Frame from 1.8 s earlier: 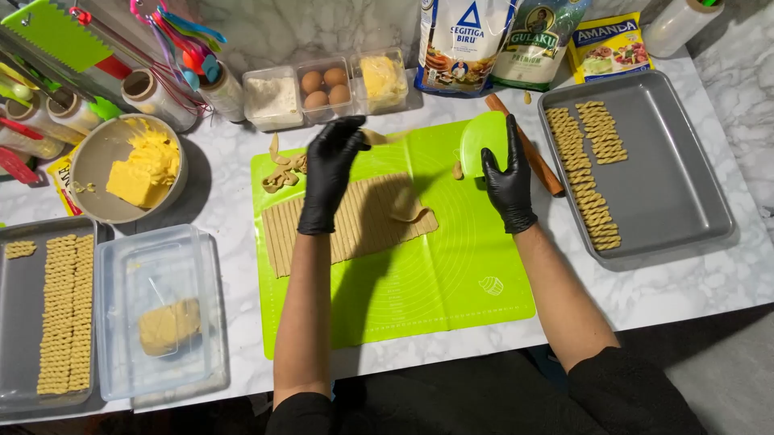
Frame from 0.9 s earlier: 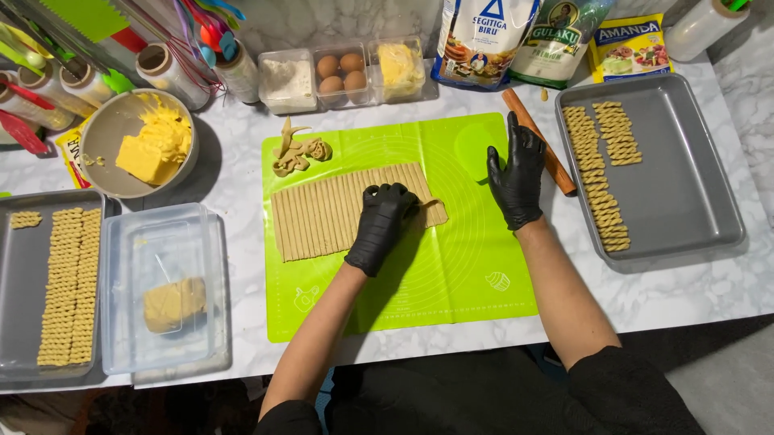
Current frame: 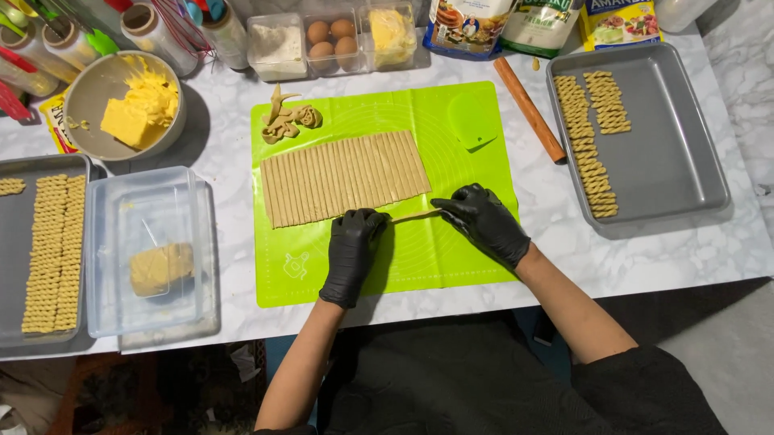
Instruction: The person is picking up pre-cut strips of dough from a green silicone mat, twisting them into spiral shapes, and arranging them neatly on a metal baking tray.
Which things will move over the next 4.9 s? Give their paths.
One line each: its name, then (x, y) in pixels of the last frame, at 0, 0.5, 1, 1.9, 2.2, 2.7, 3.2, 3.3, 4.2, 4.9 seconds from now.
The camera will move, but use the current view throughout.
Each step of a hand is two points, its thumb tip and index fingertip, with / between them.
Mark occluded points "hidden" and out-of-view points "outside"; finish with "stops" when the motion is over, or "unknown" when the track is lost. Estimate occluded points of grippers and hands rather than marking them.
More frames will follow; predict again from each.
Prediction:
strip of dough: (414, 217) (413, 221) (420, 208) (410, 216) (417, 216) (414, 216) (415, 217) (415, 217) (419, 229) (413, 236)
left hand: (384, 224)/(383, 218) (417, 243)/(406, 215) (399, 217)/(396, 216) (384, 228)/(387, 221) (422, 241)/(405, 208) (404, 242)/(392, 217) (389, 229)/(389, 226) (397, 232)/(396, 219) (429, 258)/(415, 222) (411, 267)/(386, 229)
right hand: (444, 210)/(436, 201) (429, 229)/(417, 214) (439, 207)/(434, 198) (442, 213)/(438, 212) (419, 231)/(414, 204) (435, 223)/(430, 204) (437, 211)/(440, 208) (431, 219)/(432, 211) (421, 248)/(415, 215) (430, 260)/(431, 220)

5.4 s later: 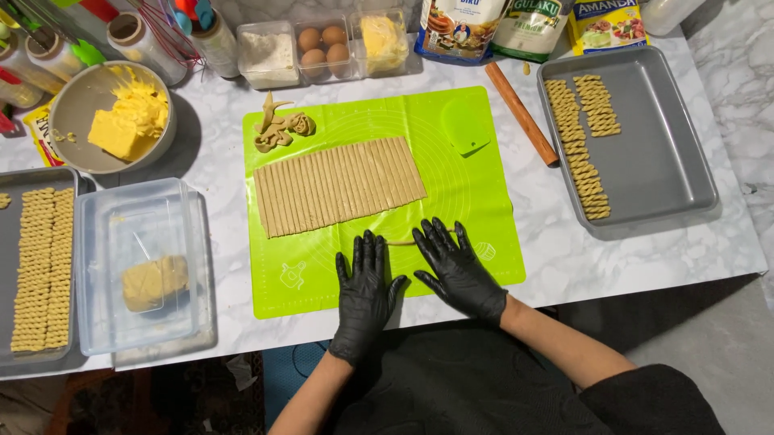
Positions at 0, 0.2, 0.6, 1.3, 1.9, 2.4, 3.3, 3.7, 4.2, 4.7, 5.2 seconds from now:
strip of dough: (403, 243) (399, 233) (406, 234) (408, 237) (406, 235) (408, 234) (408, 225) (401, 230) (404, 228) (403, 233) (400, 236)
left hand: (408, 276)/(382, 238) (401, 260)/(376, 226) (416, 257)/(403, 224) (404, 276)/(382, 240) (416, 273)/(401, 234) (418, 275)/(399, 235) (359, 240)/(357, 233) (364, 254)/(369, 228) (357, 258)/(368, 239) (361, 236)/(359, 232) (356, 244)/(361, 228)
right hand: (415, 272)/(411, 234) (411, 251)/(413, 213) (411, 257)/(402, 222) (427, 266)/(429, 226) (411, 274)/(408, 237) (417, 272)/(416, 236) (445, 221)/(448, 214) (444, 251)/(431, 234) (445, 228)/(432, 209) (448, 229)/(437, 219) (445, 245)/(438, 239)

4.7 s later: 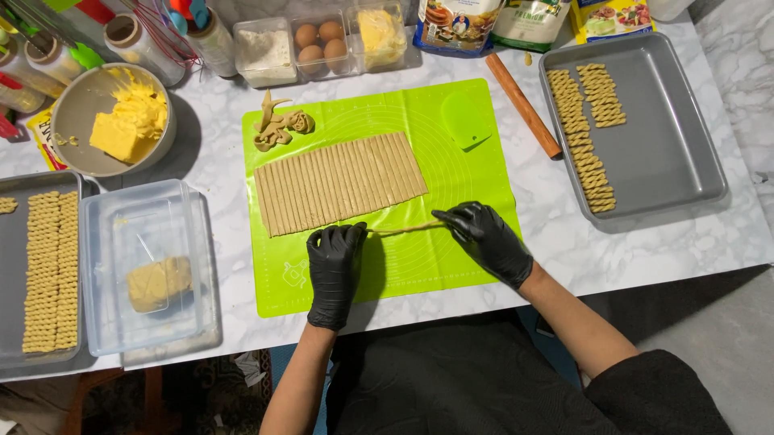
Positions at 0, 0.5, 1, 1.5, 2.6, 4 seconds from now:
strip of dough: (405, 230) (402, 232) (404, 223) (407, 219) (392, 155) (397, 153)
left hand: (362, 233)/(361, 229) (358, 241)/(363, 225) (364, 242)/(366, 227) (357, 227)/(356, 218) (374, 150)/(372, 141) (380, 149)/(386, 142)
right hand: (450, 224)/(438, 215) (447, 240)/(440, 234) (450, 234)/(439, 226) (451, 211)/(448, 200) (397, 160)/(395, 131) (413, 147)/(409, 131)

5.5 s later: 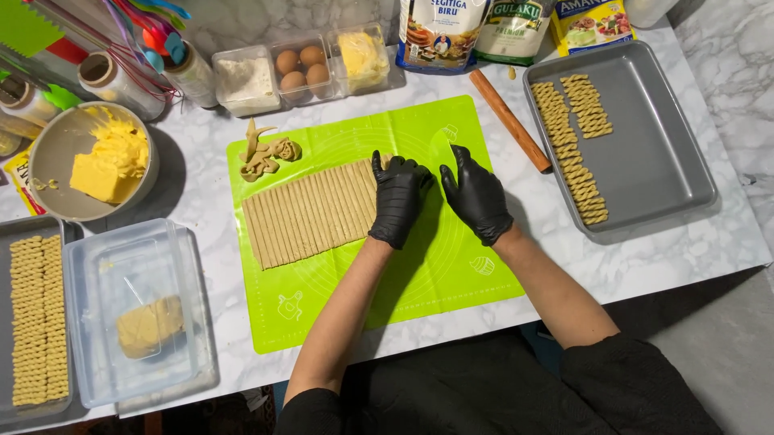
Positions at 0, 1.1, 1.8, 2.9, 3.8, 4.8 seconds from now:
green plastic dough scraper: (450, 151) (444, 124) stops
strip of dough: (433, 179) (448, 178) (429, 197) (590, 134) (599, 138) (599, 138)
left hand: (433, 178)/(424, 182) (267, 164)/(264, 161) (426, 208)/(423, 182) (421, 219)/(408, 182) (420, 219)/(405, 182) (414, 209)/(390, 163)
right hand: (444, 166)/(451, 145) (460, 160)/(464, 139) (433, 195)/(433, 185) (583, 137)/(586, 128) (482, 151)/(473, 141) (398, 180)/(396, 168)

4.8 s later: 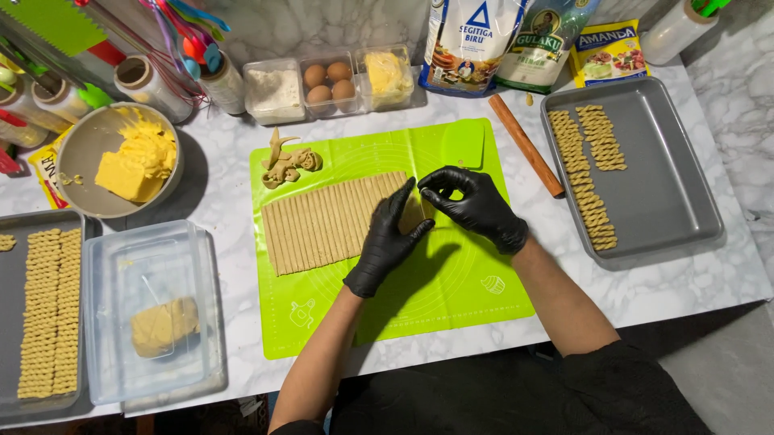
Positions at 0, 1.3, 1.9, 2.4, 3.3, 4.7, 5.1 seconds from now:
strip of dough: (421, 201) (477, 198) (475, 199) (475, 199) (477, 192) (471, 197) (467, 196)
left hand: (433, 225)/(412, 179) (469, 233)/(455, 197) (437, 203)/(441, 198) (433, 195)/(435, 194) (433, 197)/(433, 197) (466, 226)/(457, 193) (462, 216)/(448, 184)
right hand: (422, 196)/(421, 184) (479, 220)/(480, 189) (491, 202)/(491, 195) (500, 204)/(499, 198) (498, 190)/(502, 186) (463, 228)/(463, 195) (460, 217)/(463, 181)

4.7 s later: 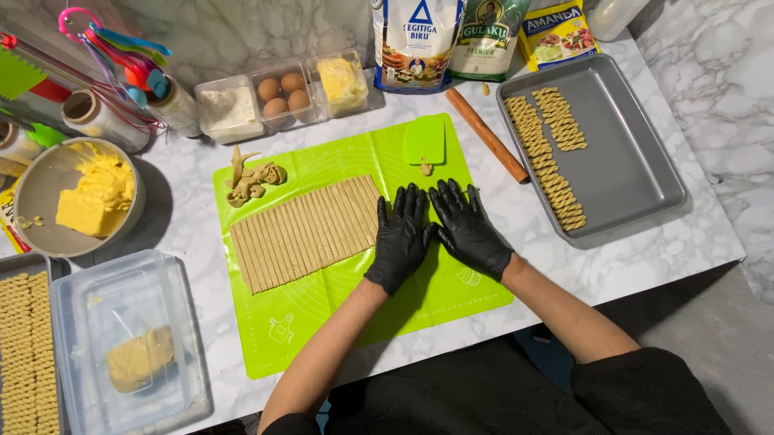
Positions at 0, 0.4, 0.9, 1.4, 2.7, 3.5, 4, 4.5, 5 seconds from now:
left hand: (436, 223)/(424, 191) (432, 213)/(414, 183) (429, 219)/(413, 189) (397, 200)/(405, 182) (432, 219)/(415, 187) (399, 209)/(401, 191) (390, 193)/(400, 181) (395, 191)/(400, 184) (402, 201)/(402, 195)
right hand: (433, 225)/(429, 193) (429, 215)/(427, 178) (430, 224)/(424, 192) (462, 199)/(460, 173) (443, 220)/(448, 184) (465, 193)/(460, 173) (469, 194)/(465, 187) (470, 209)/(465, 201) (467, 201)/(460, 190)

